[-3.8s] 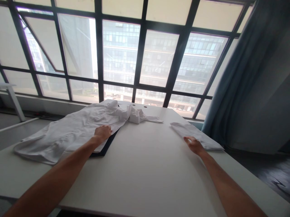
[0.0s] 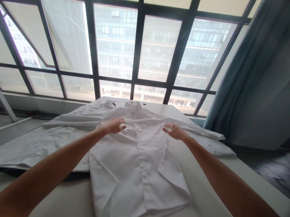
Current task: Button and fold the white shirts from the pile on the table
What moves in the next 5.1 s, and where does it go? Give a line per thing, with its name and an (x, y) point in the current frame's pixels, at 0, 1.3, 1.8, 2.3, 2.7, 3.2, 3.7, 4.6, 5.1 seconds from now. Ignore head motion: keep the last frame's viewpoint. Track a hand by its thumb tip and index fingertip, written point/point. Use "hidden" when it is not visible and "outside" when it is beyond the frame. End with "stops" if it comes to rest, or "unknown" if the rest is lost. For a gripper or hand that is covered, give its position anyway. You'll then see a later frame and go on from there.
white long-sleeved button-up shirt: (140, 154) (139, 172) (139, 172) (140, 170) (141, 171) (139, 173) (139, 173) (139, 171) (137, 170)
left hand: (126, 127)/(127, 123) (110, 204)/(123, 186) (132, 147)/(130, 149) unknown
right hand: (163, 129)/(164, 126) (186, 182)/(179, 169) (139, 152)/(146, 158) (138, 147)/(140, 148) (135, 144)/(137, 148) (138, 146)/(137, 148) (137, 144)/(137, 147) (140, 142)/(140, 143) (136, 138)/(139, 140)

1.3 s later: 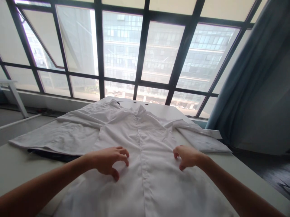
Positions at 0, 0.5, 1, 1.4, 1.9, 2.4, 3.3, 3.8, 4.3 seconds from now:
left hand: (117, 181)/(127, 168) (135, 140)/(134, 141) unknown
right hand: (182, 170)/(177, 160) (141, 143)/(147, 149) (140, 140)/(142, 141) (138, 137)/(139, 141) (140, 139)/(139, 140) (139, 137)/(139, 140) (142, 136)/(142, 137) (139, 133)/(141, 134) (139, 131)/(141, 134)

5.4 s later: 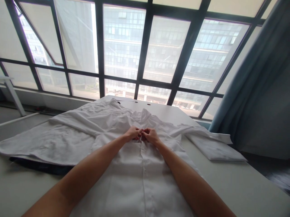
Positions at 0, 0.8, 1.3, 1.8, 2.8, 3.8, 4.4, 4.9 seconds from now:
white long-sleeved button-up shirt: (143, 168) (143, 167) (143, 168) (143, 168) (142, 176) (142, 161) stops
left hand: (146, 130)/(141, 135) (142, 130)/(140, 135) (143, 131)/(141, 136) (141, 131)/(141, 131) (142, 139)/(139, 143) (136, 117)/(136, 122) (138, 115)/(136, 117) (136, 117)/(138, 113)
right hand: (140, 132)/(141, 134) (143, 131)/(143, 133) (142, 132)/(140, 133) (142, 131)/(141, 135) (155, 129)/(158, 130) (152, 118)/(153, 120) (153, 115)/(157, 121) (157, 116)/(157, 119)

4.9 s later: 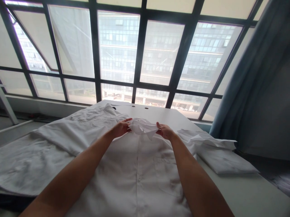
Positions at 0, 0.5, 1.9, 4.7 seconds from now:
right hand: (154, 123)/(154, 126) (157, 129)/(157, 122) (156, 129)/(155, 122) (154, 124)/(155, 121)

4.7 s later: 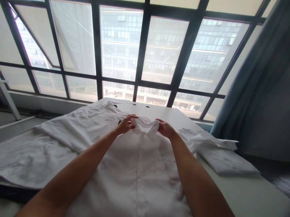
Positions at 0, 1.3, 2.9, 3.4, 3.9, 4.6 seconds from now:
left hand: (136, 127)/(138, 119) (131, 123)/(134, 121) (130, 123)/(129, 116) (123, 129)/(121, 128) unknown
right hand: (156, 122)/(157, 119) (139, 134)/(141, 132) (154, 126)/(154, 116) (160, 136)/(159, 136) (157, 128)/(155, 129) (150, 125)/(145, 124)

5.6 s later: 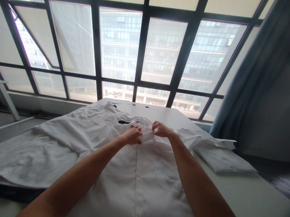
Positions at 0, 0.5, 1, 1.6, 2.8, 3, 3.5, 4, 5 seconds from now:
white long-sleeved button-up shirt: (137, 177) (138, 175) (138, 169) (138, 165) (138, 184) (138, 189) (138, 197) (137, 189) (137, 178)
left hand: (142, 142)/(142, 137) (128, 129)/(124, 127) unknown
right hand: (154, 132)/(151, 132) (162, 136)/(157, 131) (175, 126)/(173, 125) (160, 133)/(162, 131) (166, 158)/(168, 152) (166, 158)/(168, 152) (158, 165)/(158, 162) outside/(175, 205) outside/(163, 182)

